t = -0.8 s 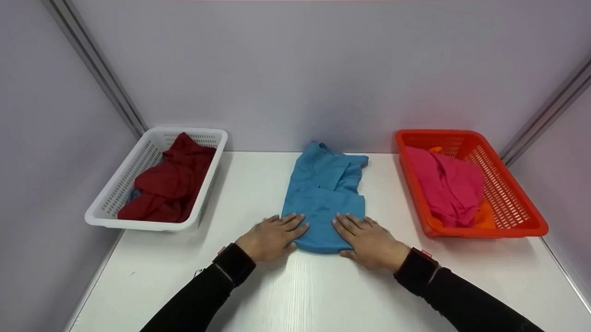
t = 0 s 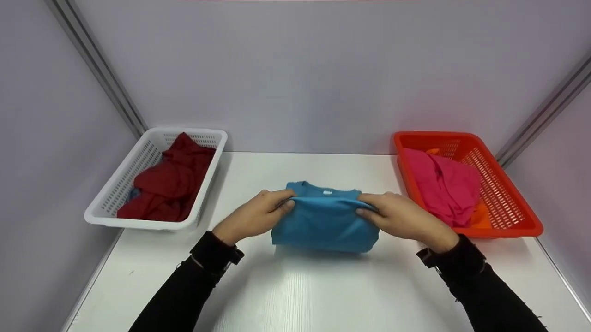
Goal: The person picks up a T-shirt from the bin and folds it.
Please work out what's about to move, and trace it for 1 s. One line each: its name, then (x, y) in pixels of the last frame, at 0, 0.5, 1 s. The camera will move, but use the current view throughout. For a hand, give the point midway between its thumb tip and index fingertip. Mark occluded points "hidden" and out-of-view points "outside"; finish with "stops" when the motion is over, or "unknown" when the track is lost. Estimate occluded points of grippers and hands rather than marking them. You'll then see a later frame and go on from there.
left hand: (292, 207) (292, 188) (299, 191)
right hand: (354, 214) (357, 190) (346, 191)

